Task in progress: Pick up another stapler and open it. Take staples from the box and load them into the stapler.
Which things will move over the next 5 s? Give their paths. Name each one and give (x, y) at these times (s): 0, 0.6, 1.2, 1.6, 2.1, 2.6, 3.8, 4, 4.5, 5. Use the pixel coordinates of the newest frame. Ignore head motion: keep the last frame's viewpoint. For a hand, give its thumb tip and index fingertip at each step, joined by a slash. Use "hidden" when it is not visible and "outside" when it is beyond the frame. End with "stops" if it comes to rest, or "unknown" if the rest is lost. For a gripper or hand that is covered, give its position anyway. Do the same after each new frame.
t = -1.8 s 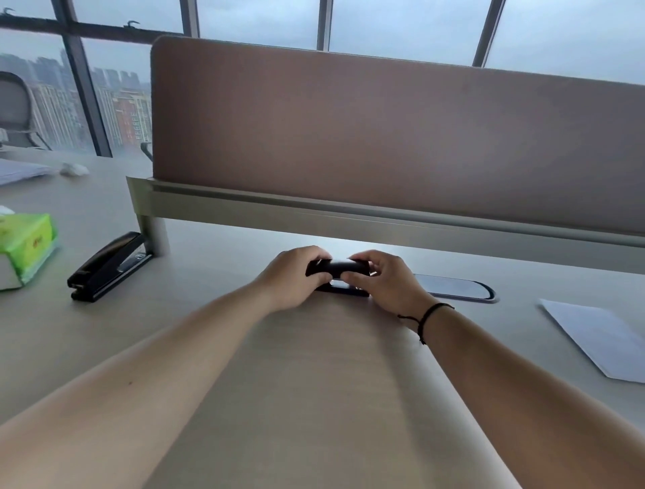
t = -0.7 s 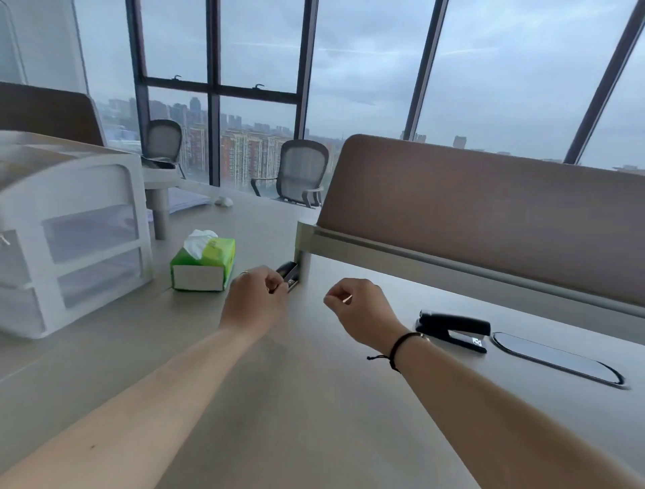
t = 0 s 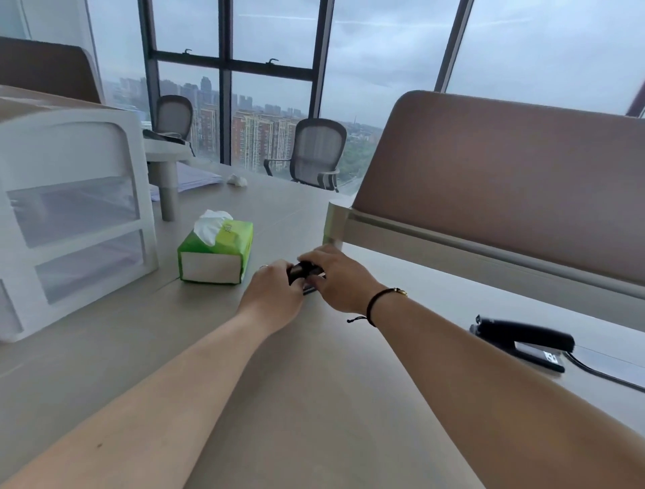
black stapler: (301, 274) (369, 318) hidden hidden hidden hidden hidden hidden hidden hidden
left hand: (297, 276)/(296, 278) (355, 317)/(359, 301) unknown
right hand: (308, 275)/(299, 260) (372, 320)/(379, 299) unknown

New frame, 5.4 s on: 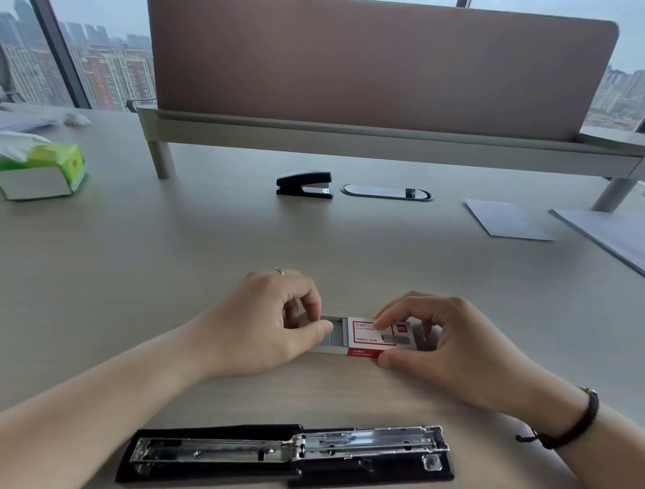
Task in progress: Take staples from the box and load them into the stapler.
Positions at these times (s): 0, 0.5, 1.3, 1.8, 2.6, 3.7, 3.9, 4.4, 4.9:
black stapler: (292, 455) (292, 455) (292, 455) (292, 455) (292, 455) (292, 455) (367, 440) (371, 441) (365, 438)
small strip of staples: hidden hidden hidden (321, 326) (401, 351) (422, 444) (423, 443) (435, 447) hidden
left hand: (331, 329)/(313, 326) (322, 326)/(309, 331) (332, 327)/(318, 332) (332, 338)/(318, 328) (415, 369)/(396, 354) (419, 474)/(424, 443) (414, 476)/(430, 461) (417, 471)/(439, 460) (418, 486)/(432, 406)
right hand: (378, 360)/(375, 333) (377, 359)/(375, 334) (377, 359)/(376, 332) (377, 359)/(374, 332) (405, 366)/(406, 360) (443, 466)/(431, 442) (432, 463)/(429, 445) (430, 472)/(426, 441) (410, 474)/(418, 445)

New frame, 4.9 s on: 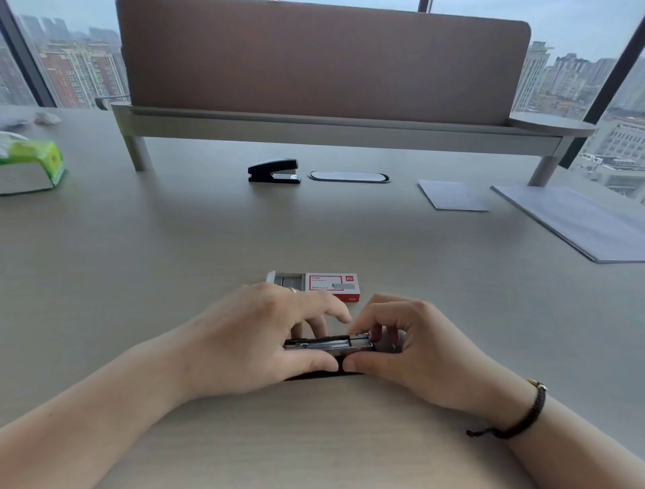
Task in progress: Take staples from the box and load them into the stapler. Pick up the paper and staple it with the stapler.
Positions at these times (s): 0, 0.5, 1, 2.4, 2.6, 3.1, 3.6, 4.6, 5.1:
black stapler: (314, 353) (283, 354) (305, 353) (327, 349) (326, 355) hidden hidden hidden hidden
small white paper sheet: (453, 196) (453, 196) (453, 196) (453, 196) (453, 196) (453, 196) (453, 196) (462, 175) (444, 161)
left hand: (342, 366)/(355, 316) (241, 373)/(252, 346) (307, 350)/(339, 284) (338, 366)/(341, 340) (345, 338)/(343, 313) (419, 196)/(419, 199) (423, 192)/(427, 191) (445, 185)/(443, 184) (416, 174)/(411, 172)
right hand: (342, 366)/(349, 348) (340, 369)/(356, 361) (340, 369)/(355, 363) (364, 342)/(355, 333) (366, 330)/(361, 317) (441, 212)/(444, 209) (456, 194)/(461, 192) (466, 185)/(485, 174) (453, 175)/(443, 176)

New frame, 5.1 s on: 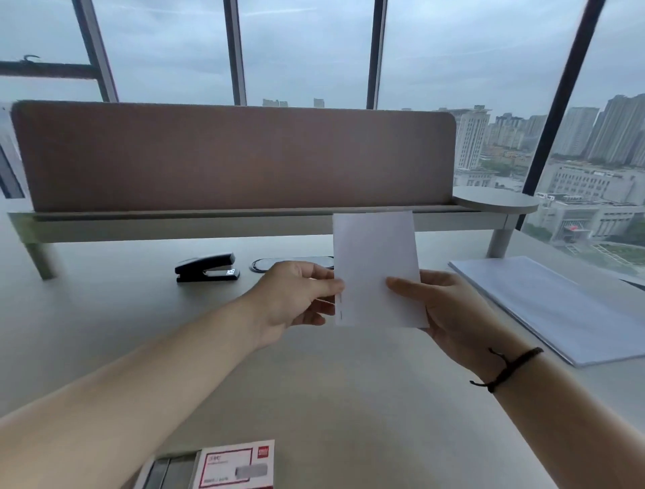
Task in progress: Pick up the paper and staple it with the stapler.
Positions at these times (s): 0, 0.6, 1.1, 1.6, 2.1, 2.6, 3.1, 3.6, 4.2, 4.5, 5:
small white paper sheet: (378, 268) (318, 459) outside outside outside outside outside outside outside outside outside
left hand: (346, 287)/(341, 285) outside outside outside outside outside outside outside outside outside outside
right hand: (390, 285)/(381, 285) (331, 454)/(312, 444) outside outside outside outside outside outside outside outside outside

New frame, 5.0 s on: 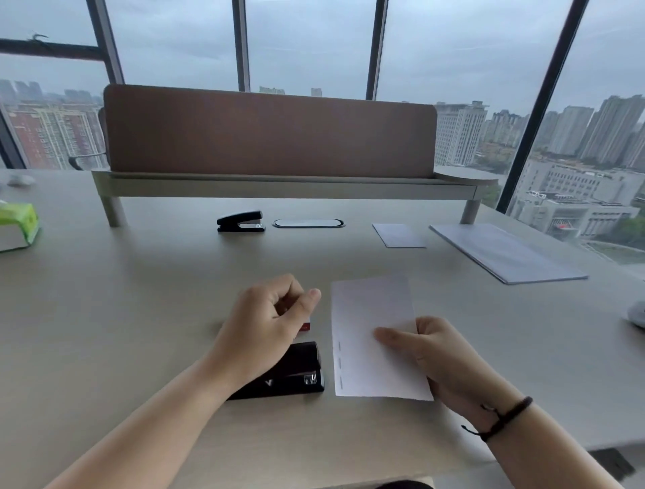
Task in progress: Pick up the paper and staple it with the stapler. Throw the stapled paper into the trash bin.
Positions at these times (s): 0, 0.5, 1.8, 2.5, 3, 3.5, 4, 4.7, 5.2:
small white paper sheet: (378, 338) (377, 326) (396, 362) (574, 464) outside outside outside stops
left hand: (318, 292)/(297, 319) (334, 321)/(345, 322) (358, 347)/(363, 358) (572, 433)/(581, 449) outside outside outside outside outside
right hand: (377, 335)/(369, 343) (385, 319)/(369, 328) (410, 346)/(389, 348) outside/(622, 439) outside outside outside outside outside

